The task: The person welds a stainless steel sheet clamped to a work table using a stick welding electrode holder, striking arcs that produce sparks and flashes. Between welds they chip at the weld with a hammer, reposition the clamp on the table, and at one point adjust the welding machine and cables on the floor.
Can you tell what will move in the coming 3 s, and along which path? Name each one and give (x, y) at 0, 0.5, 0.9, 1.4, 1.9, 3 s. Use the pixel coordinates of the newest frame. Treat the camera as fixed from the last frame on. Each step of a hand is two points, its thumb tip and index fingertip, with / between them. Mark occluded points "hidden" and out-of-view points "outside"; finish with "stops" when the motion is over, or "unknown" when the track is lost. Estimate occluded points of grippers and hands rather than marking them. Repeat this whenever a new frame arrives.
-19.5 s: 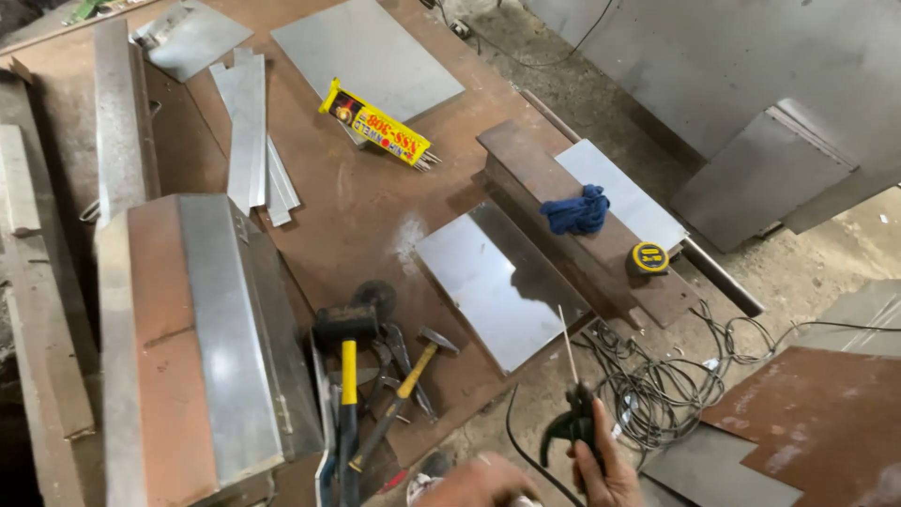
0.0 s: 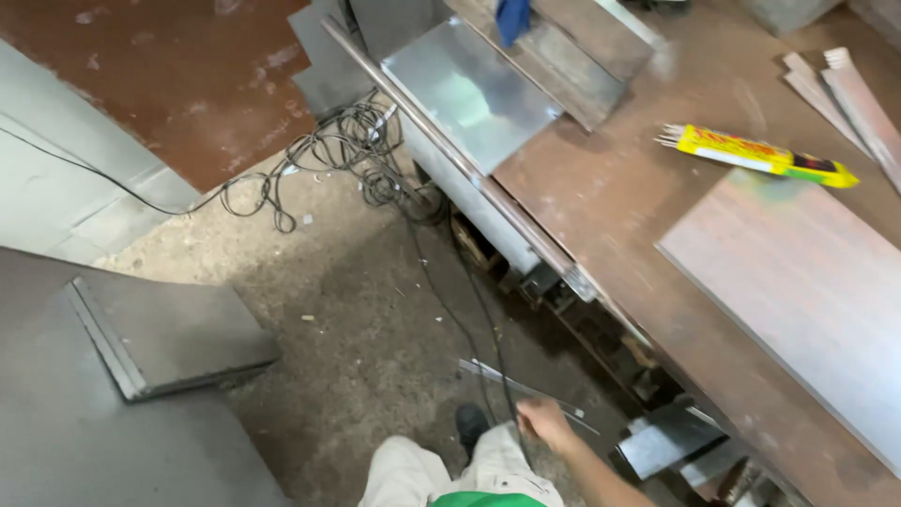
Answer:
long black welding cable: (504, 380) (466, 248) stops
right hand: (521, 406)/(523, 421) (381, 232)/(381, 234) (392, 123)/(397, 126) (448, 61)/(494, 76) (440, 51)/(493, 83) outside/(334, 26)

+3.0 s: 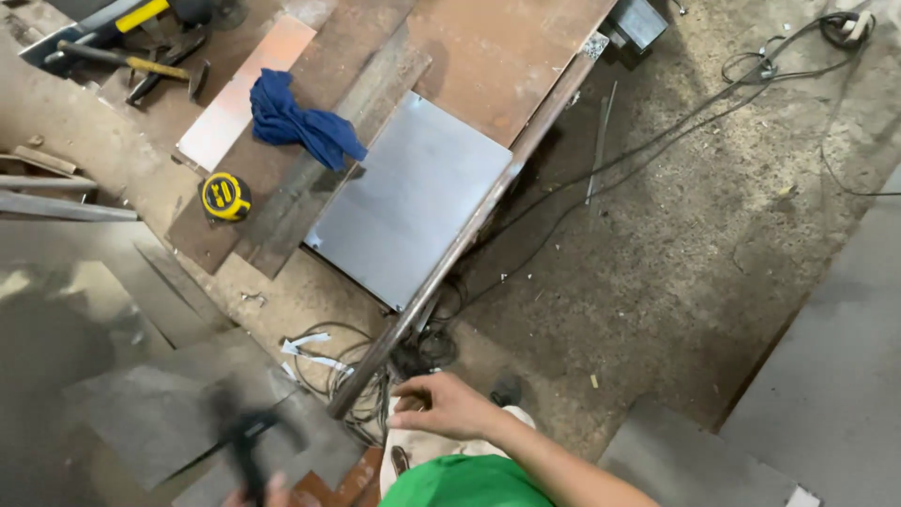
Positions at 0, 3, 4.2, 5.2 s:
black electrode holder with welding rod: hidden (579, 303) (560, 275) (580, 241)
small hammer with yellow and black handle: (145, 65) outside (441, 211) (449, 209)
right hand: (397, 417)/(398, 389) (563, 329)/(576, 310) (512, 314)/(580, 267) (534, 273)/(604, 226)

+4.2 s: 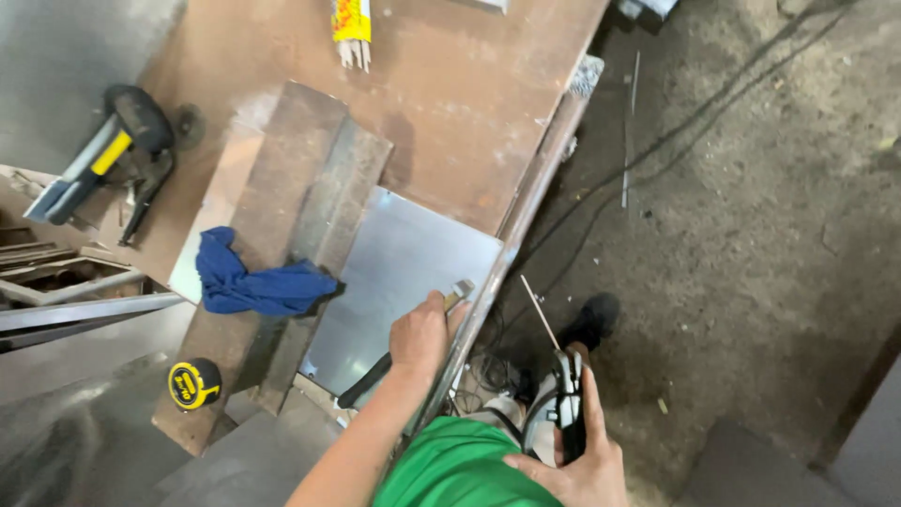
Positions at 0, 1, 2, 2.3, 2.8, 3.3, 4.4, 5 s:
black electrode holder with welding rod: (567, 401) (581, 378) (622, 239) (625, 240) (631, 236) (630, 235) (623, 236) (623, 228)
small hammer with yellow and black handle: (422, 327) (432, 324) (436, 314) stops
right hand: (515, 456)/(594, 376) (529, 420)/(610, 349) (572, 252)/(650, 210) (578, 247)/(651, 209) (589, 245)/(654, 205) (594, 244)/(653, 205) (592, 239)/(630, 212) (576, 248)/(659, 201)

